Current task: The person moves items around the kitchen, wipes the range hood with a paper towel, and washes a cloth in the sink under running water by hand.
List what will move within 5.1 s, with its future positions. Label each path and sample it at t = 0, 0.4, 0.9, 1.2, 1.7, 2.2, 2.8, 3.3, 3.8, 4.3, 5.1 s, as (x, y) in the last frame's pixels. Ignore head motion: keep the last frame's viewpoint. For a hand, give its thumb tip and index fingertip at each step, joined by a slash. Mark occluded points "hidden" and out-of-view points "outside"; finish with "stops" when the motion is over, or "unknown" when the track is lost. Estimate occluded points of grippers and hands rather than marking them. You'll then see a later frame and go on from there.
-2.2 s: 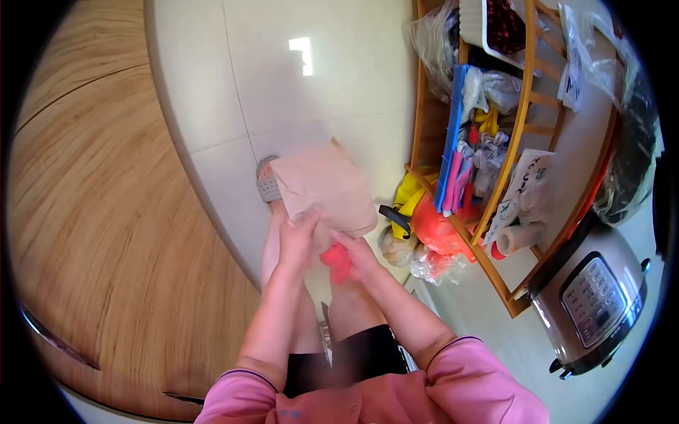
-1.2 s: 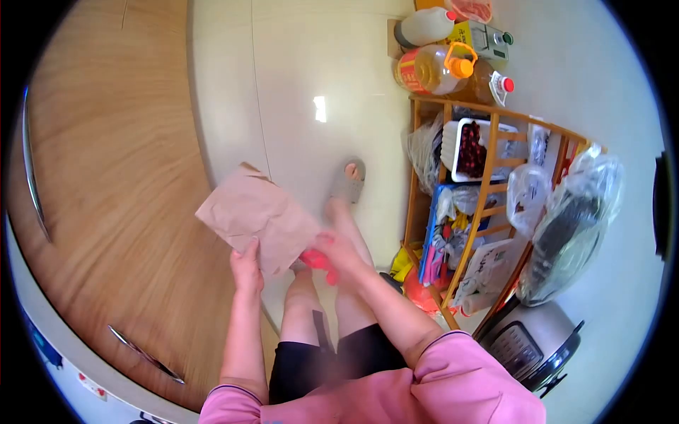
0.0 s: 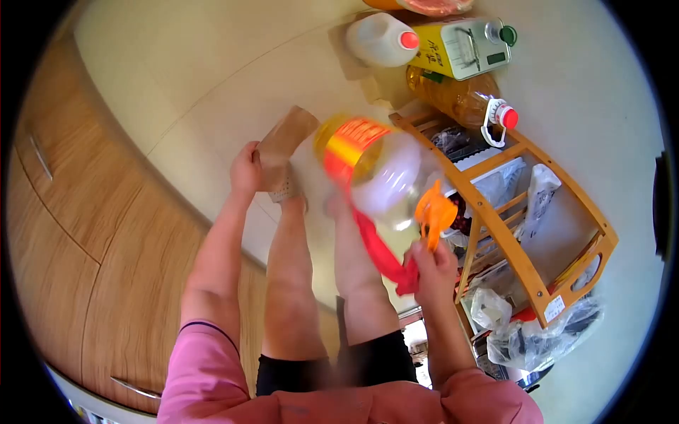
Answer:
brown paper bag: (283, 143) (370, 96) (392, 95) (378, 89) (351, 94) stops
red cloth bag: (390, 261) (383, 286) (390, 219) (400, 181) (400, 159) (398, 187) (418, 375) outside outside (425, 411) (411, 345)
oil bottle with orange cap: (380, 170) (352, 215) (394, 170) (405, 144) (407, 117) (393, 100) stops
left hand: (257, 155)/(258, 146) (382, 115)/(385, 112) (373, 109)/(390, 105) (356, 92)/(371, 87) (362, 92)/(371, 100) (345, 147)/(347, 148) (394, 393)/(397, 377) outside outside (436, 407)/(431, 404) (418, 346)/(419, 338)
right hand: (414, 243)/(414, 251) (366, 288)/(374, 283) (400, 241)/(406, 237) (423, 197)/(432, 201) (415, 164)/(428, 158) (413, 183)/(426, 168) (462, 347)/(453, 332) outside outside (427, 410)/(430, 406) (411, 339)/(408, 334)

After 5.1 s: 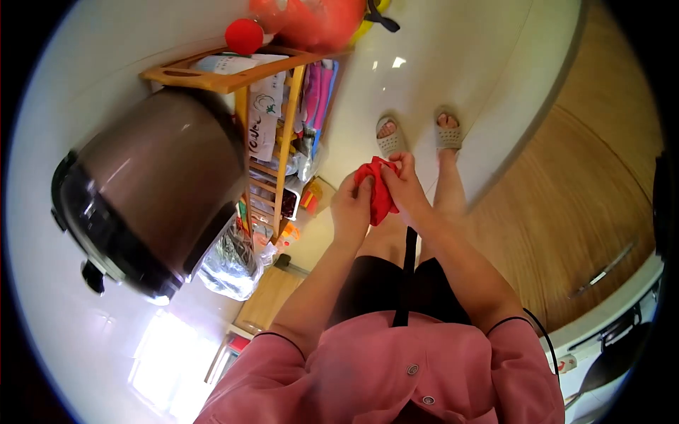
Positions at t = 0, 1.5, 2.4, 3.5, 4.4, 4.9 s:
red cloth bag: (377, 188) (316, 140) hidden hidden hidden hidden
left hand: (368, 181)/(365, 169) (312, 134)/(305, 134) (451, 275)/(457, 258) unknown
right hand: (384, 165)/(386, 161) (368, 167)/(363, 165) unknown

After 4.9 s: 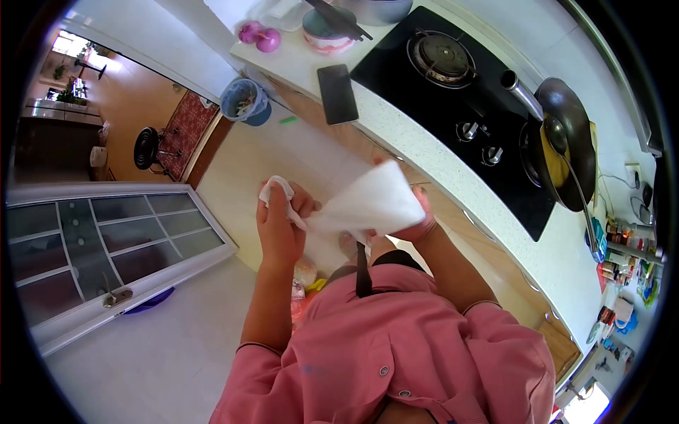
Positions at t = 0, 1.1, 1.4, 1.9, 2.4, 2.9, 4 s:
white paper roll: (390, 198) (407, 180) (408, 180) (463, 185) (551, 241) stops
torn white paper towel: (284, 201) (365, 180) (367, 177) (421, 176) (438, 153) (430, 146) (324, 120)
left hand: (277, 190)/(284, 180) (375, 178)/(377, 169) (350, 159)/(371, 160) (404, 150)/(418, 150) (423, 160)/(425, 155) (430, 164)/(427, 138) (299, 138)/(300, 134)
right hand: (416, 185)/(376, 167) (410, 202)/(412, 156) (407, 218)/(413, 146) (474, 208)/(467, 162) (549, 252)/(556, 247) (435, 172)/(430, 157) (342, 122)/(341, 124)

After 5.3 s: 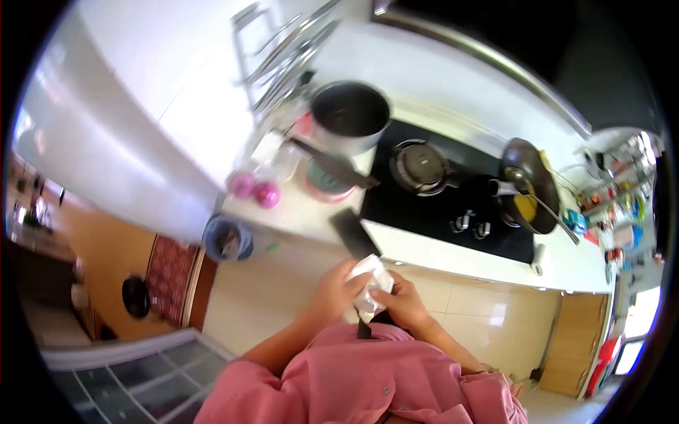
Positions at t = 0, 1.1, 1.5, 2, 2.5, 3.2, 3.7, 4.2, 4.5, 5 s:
torn white paper towel: (370, 286) (586, 129) (571, 113) (478, 46) (575, 120) (429, 24) (452, 37) (383, 12) (431, 25) (565, 114)
left hand: (368, 278)/(363, 272) (440, 224)/(437, 218) (442, 217)/(441, 214) (418, 216)/(419, 213) (432, 215)/(432, 213) (395, 213)/(395, 211) (387, 216)/(386, 213) (378, 235)/(377, 232) (399, 224)/(397, 220) (435, 225)/(433, 222)
right hand: (372, 291)/(370, 273) (581, 126)/(588, 126) (568, 109)/(570, 110) (472, 52)/(476, 39) (569, 123)/(571, 115) (431, 33)/(430, 18) (459, 48)/(455, 30) (394, 20)/(386, 5) (437, 38)/(432, 23) (568, 123)/(568, 109)

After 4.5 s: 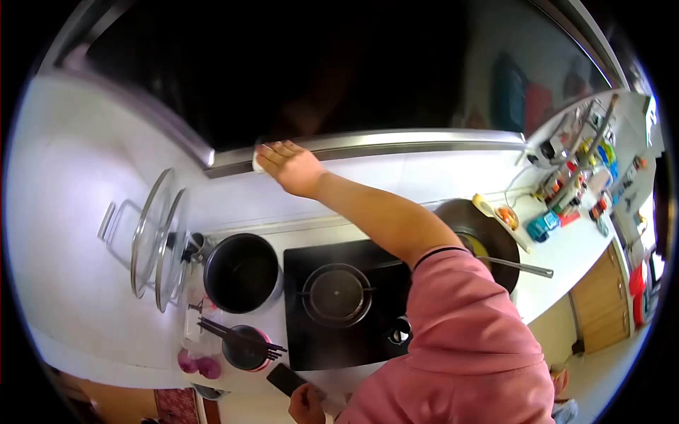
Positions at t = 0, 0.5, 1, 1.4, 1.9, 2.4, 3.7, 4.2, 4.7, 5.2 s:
torn white paper towel: (262, 158) (486, 146) (473, 136) (331, 144) (239, 234) outside outside (210, 418) (187, 378) hidden
bunch of dark chopsticks: (242, 339) (242, 339) (242, 339) (242, 339) (242, 339) (242, 339) (242, 339) (225, 329) (270, 335) (281, 341)
left hand: (311, 390)/(310, 385) (353, 373)/(351, 369) (354, 376)/(351, 372) (345, 390)/(343, 384) outside/(309, 423) outside outside (209, 423)/(207, 418) (198, 392)/(197, 387) (230, 347)/(233, 336)
right hand: (276, 171)/(262, 155) (492, 154)/(487, 137) (467, 142)/(468, 137) (337, 154)/(330, 140) (246, 219)/(233, 216) outside/(260, 421) (295, 406)/(290, 400) (243, 348)/(231, 332) (258, 352)/(269, 354) (260, 350)/(270, 349)

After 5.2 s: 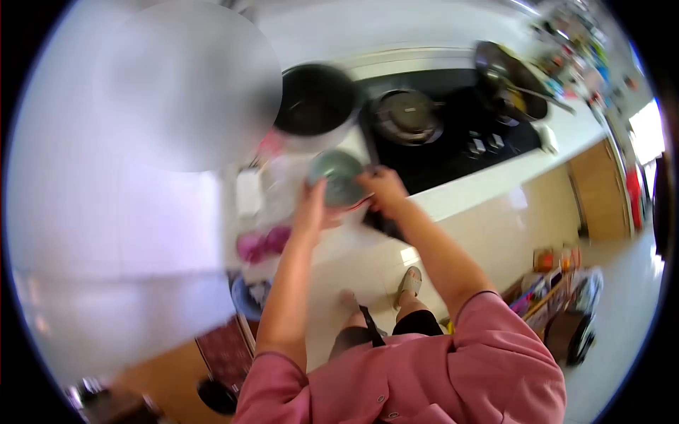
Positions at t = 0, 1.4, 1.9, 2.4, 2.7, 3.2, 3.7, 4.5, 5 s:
bunch of dark chopsticks: (373, 164) (605, 222) (619, 203) (621, 159) (624, 149) (621, 136) (606, 138) stops
stack of green and red bowls: (337, 179) (601, 208) (618, 190) (618, 151) (622, 142) (619, 128) (603, 131) stops
left hand: (323, 181)/(309, 182) (597, 193)/(592, 196) (620, 179)/(616, 181) (616, 142)/(613, 143) (620, 133)/(617, 134) (617, 122)/(615, 122) (602, 124)/(598, 127) (604, 141)/(601, 139) (611, 138)/(611, 139)
right hand: (358, 177)/(363, 178) (605, 217)/(602, 219) (620, 198)/(618, 201) (622, 156)/(620, 157) (625, 147)/(623, 147) (622, 133)/(620, 134) (607, 134)/(605, 135) stops

